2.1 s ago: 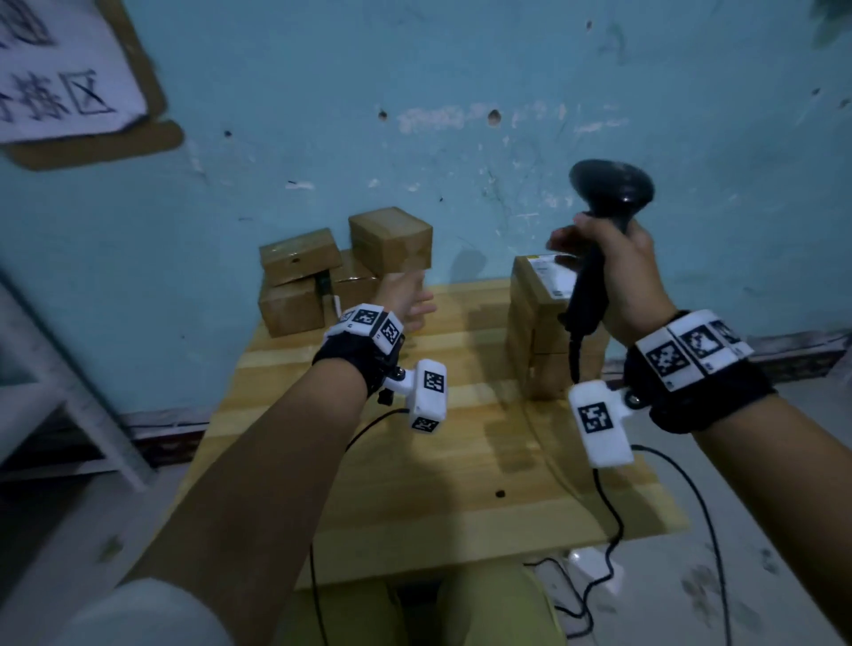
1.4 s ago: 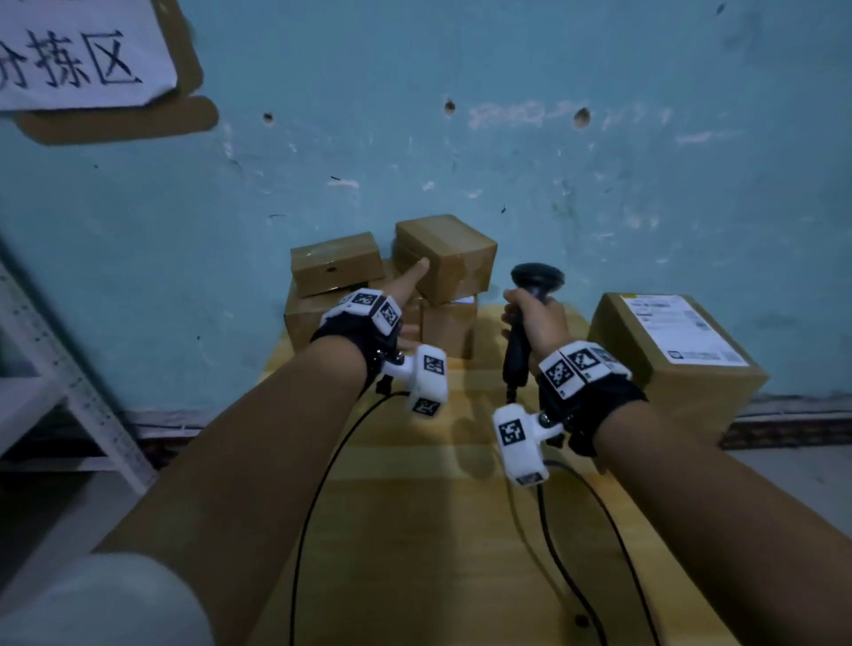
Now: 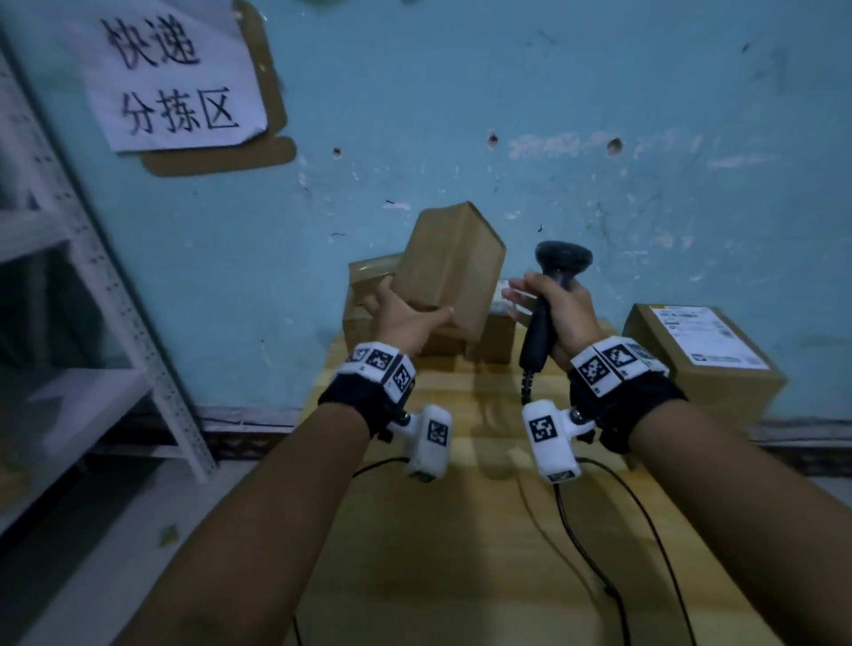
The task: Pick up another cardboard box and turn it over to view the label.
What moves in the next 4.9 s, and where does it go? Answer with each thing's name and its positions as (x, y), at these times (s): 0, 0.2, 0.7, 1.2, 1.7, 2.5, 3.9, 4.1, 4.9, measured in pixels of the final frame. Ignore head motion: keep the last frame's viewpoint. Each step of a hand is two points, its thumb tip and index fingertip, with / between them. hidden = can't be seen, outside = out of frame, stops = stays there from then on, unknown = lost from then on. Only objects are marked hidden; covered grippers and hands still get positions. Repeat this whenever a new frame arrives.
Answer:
black handheld barcode scanner: (551, 296) (548, 327) (547, 355) (551, 373) (526, 387) (502, 383) (522, 402) (525, 394) (511, 357)
cardboard box with yellow-cornered white label: (450, 270) (426, 294) (402, 382) (388, 366) (417, 344) (408, 370) (423, 363) (429, 362) (444, 435)
left hand: (449, 309)/(387, 283) (434, 363)/(372, 296) (388, 436)/(410, 355) (392, 404)/(329, 349) (383, 396)/(367, 362) (410, 387)/(378, 371) (445, 419)/(405, 358) (435, 419)/(406, 362) (430, 437)/(440, 338)
right hand: (520, 278)/(524, 280) (516, 305)/(520, 309) (511, 333)/(508, 328) (517, 348)/(523, 352) (490, 367)/(492, 368) (464, 386)/(458, 365) (482, 386)/(484, 367) (486, 383)/(490, 360) (491, 415)/(476, 352)

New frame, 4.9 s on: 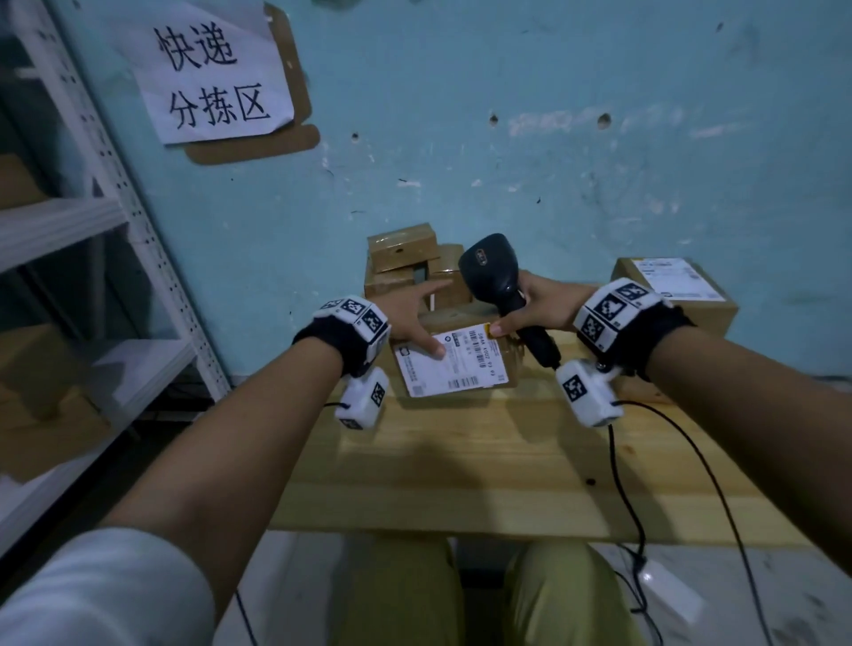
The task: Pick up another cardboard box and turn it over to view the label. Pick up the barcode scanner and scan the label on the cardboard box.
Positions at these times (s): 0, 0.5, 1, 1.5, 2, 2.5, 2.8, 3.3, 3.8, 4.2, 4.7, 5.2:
black handheld barcode scanner: (505, 290) (504, 294) (545, 279) (514, 292) (501, 323) (487, 364) (479, 374) (470, 377) (482, 371) (480, 362) stops
cardboard box with yellow-cornered white label: (453, 354) (461, 366) (435, 304) (420, 309) (433, 343) (443, 353) (440, 352) stops
left hand: (442, 358)/(448, 284) (451, 380)/(457, 310) (430, 318)/(391, 293) (420, 318)/(381, 311) (431, 357)/(395, 346) (445, 365)/(411, 354) (446, 365)/(407, 352) (446, 372)/(408, 351) (443, 362)/(409, 351) stops
right hand: (489, 334)/(477, 291) (490, 339)/(476, 297) (509, 303)/(514, 281) (490, 297)/(494, 293) (475, 339)/(485, 332) (462, 370)/(471, 361) (454, 387)/(461, 371) (441, 394)/(451, 381) (455, 382)/(460, 375) (454, 373)/(459, 375) (455, 377)/(463, 381) (460, 377)/(469, 380)

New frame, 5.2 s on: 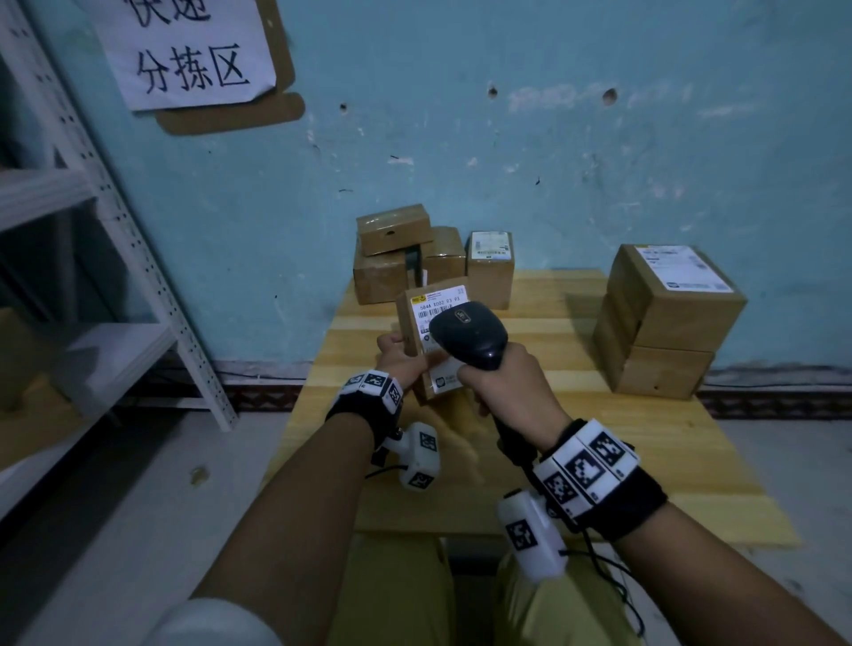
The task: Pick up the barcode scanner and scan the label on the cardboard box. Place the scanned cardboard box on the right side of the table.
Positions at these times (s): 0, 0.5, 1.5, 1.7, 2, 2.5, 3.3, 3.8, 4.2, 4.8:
black handheld barcode scanner: (482, 357) (525, 338) (589, 353) (592, 355) (598, 357) (706, 370) (753, 378) (758, 371) (753, 359) (746, 360)
cardboard box with yellow-cornered white label: (435, 336) (447, 329) (541, 340) (551, 340) (565, 339) (583, 343) stops
left hand: (442, 353)/(400, 342) (447, 326)/(425, 347) (557, 332)/(522, 338) (563, 337)/(520, 331) (574, 340)/(541, 330) (575, 338)/(545, 338) (606, 372)/(542, 319) (603, 373)/(541, 314) (588, 367)/(545, 307) (596, 368)/(543, 306)
right hand: (455, 372)/(466, 377) (495, 342)/(496, 330) (550, 354)/(574, 339) (556, 361)/(579, 348) (569, 369)/(592, 352) (666, 364)/(692, 344) (734, 349)/(732, 347) (737, 346)/(719, 348) (733, 339)/(722, 341) (731, 338)/(718, 341)

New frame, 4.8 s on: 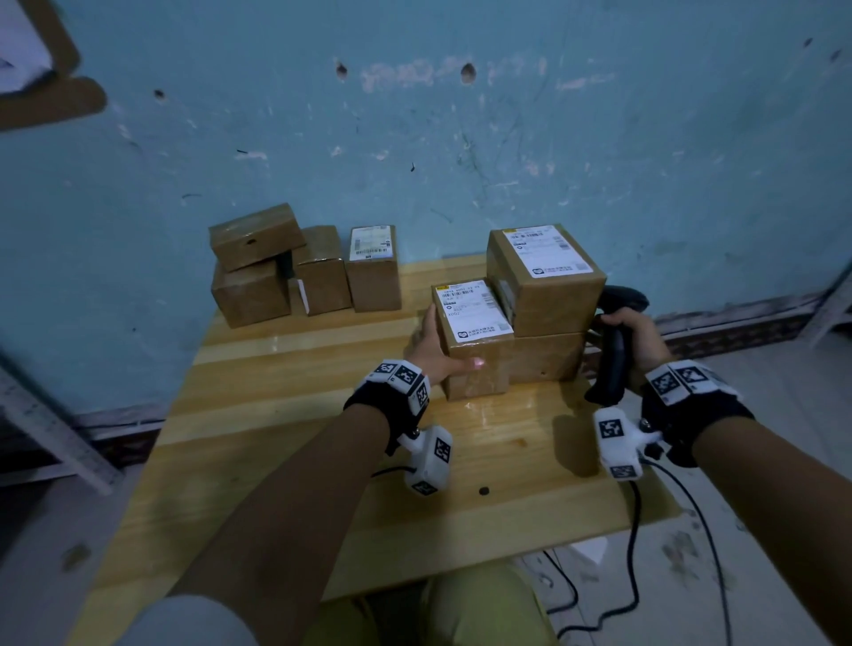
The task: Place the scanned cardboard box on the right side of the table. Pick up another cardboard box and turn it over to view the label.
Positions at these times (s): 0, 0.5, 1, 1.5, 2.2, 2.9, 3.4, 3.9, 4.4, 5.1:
black handheld barcode scanner: (615, 338) (614, 338) (632, 331) (622, 331) (638, 318) (418, 326) (399, 304) (394, 248) (395, 256) (390, 335)
cardboard box with yellow-cornered white label: (474, 337) (470, 332) (470, 333) (472, 334) (468, 341) (461, 325) stops
cardboard box with blue-marked white label: (374, 266) (374, 266) (374, 266) (374, 266) (374, 266) (374, 266) (374, 266) (376, 262) (376, 269) (362, 334)
left hand: (482, 367)/(425, 305) (477, 359)/(426, 304) (483, 354)/(426, 310) (464, 341)/(442, 318) (443, 333)/(418, 323) (278, 356)/(282, 347) (348, 298)/(338, 276) (352, 249)/(361, 257) (359, 235)/(362, 247) (316, 301)/(329, 312)
right hand: (601, 318)/(589, 323) (596, 317)/(586, 323) (605, 308)/(584, 307) (603, 314)/(584, 318) (610, 311)/(621, 298) (394, 322)/(395, 316) (373, 292)/(378, 289) (375, 232)/(383, 240) (371, 245)/(376, 255) (359, 322)/(364, 323)

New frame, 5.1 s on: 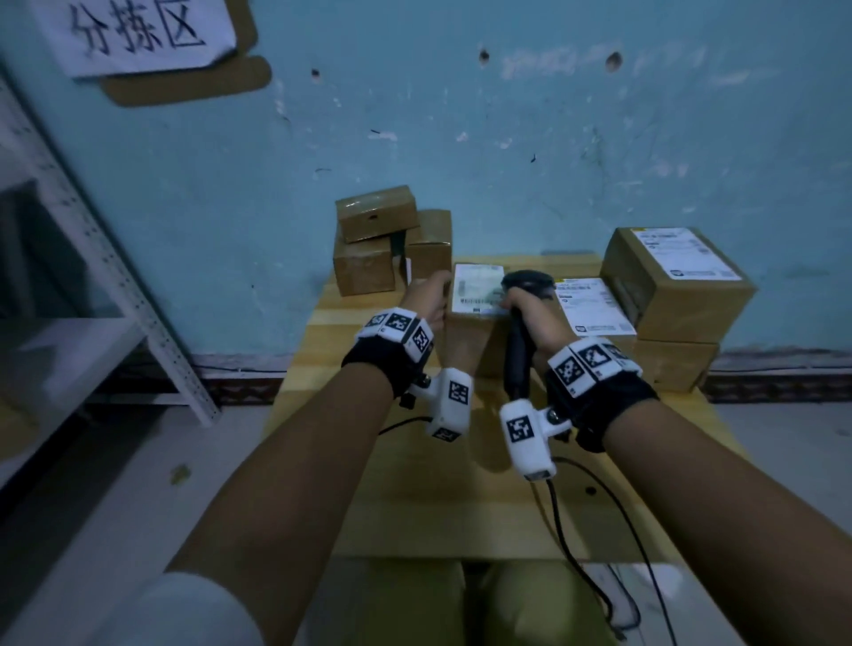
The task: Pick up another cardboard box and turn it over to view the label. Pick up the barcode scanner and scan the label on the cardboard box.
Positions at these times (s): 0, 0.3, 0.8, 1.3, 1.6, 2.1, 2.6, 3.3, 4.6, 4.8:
black handheld barcode scanner: (522, 320) (519, 352) (523, 357) (511, 333) (509, 332) (500, 319) (501, 312) (500, 304) (468, 340) (474, 334)
cardboard box with blue-marked white label: (477, 317) (467, 341) (457, 340) (438, 342) (434, 335) (447, 340) (442, 318) stops
left hand: (448, 279)/(456, 291) (435, 324)/(437, 326) (429, 282)/(423, 276) (425, 327)/(397, 298) (421, 322)/(373, 301) (438, 317)/(417, 339) (434, 331)/(403, 317) (433, 335)/(397, 312) (438, 337)/(396, 309) (438, 341)/(396, 312)
right hand: (493, 304)/(496, 305) (491, 334)/(489, 339) (492, 337)/(493, 337) (488, 316)/(485, 317) (481, 312)/(484, 314) (477, 298)/(476, 300) (479, 299)/(479, 290) (480, 292)/(482, 291) (434, 334)/(435, 347) (439, 334)/(444, 343)

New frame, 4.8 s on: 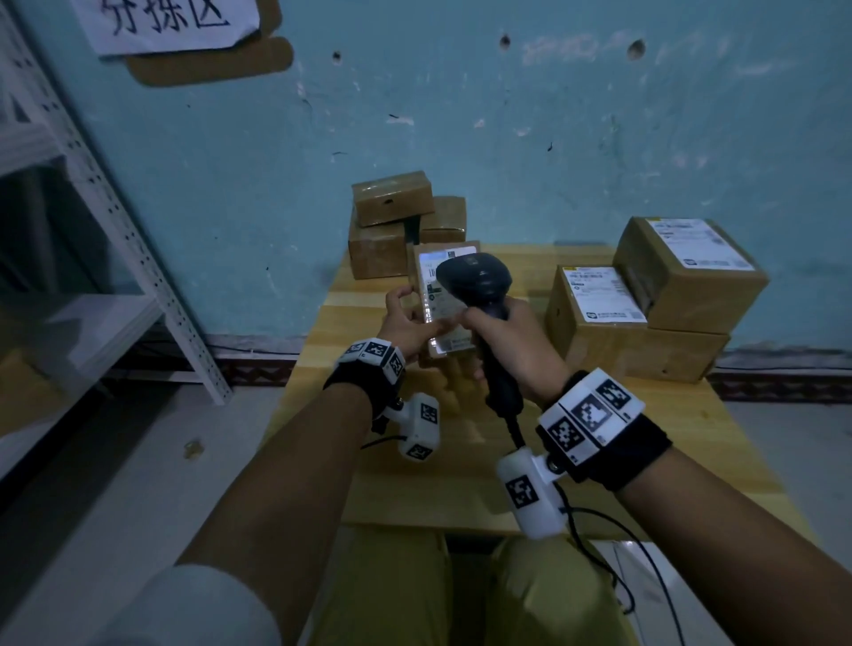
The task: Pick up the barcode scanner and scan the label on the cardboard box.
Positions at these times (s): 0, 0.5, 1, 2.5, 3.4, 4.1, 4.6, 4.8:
black handheld barcode scanner: (487, 314) (487, 318) (485, 321) (489, 329) (486, 331) (483, 336) (492, 338) (494, 338)
right hand: (454, 314)/(458, 322) (456, 311)/(461, 331) (454, 319)/(461, 338) (459, 328)/(466, 337) (455, 333)/(463, 330) (456, 340)/(463, 344) (454, 337)/(473, 335) (459, 334)/(478, 332)

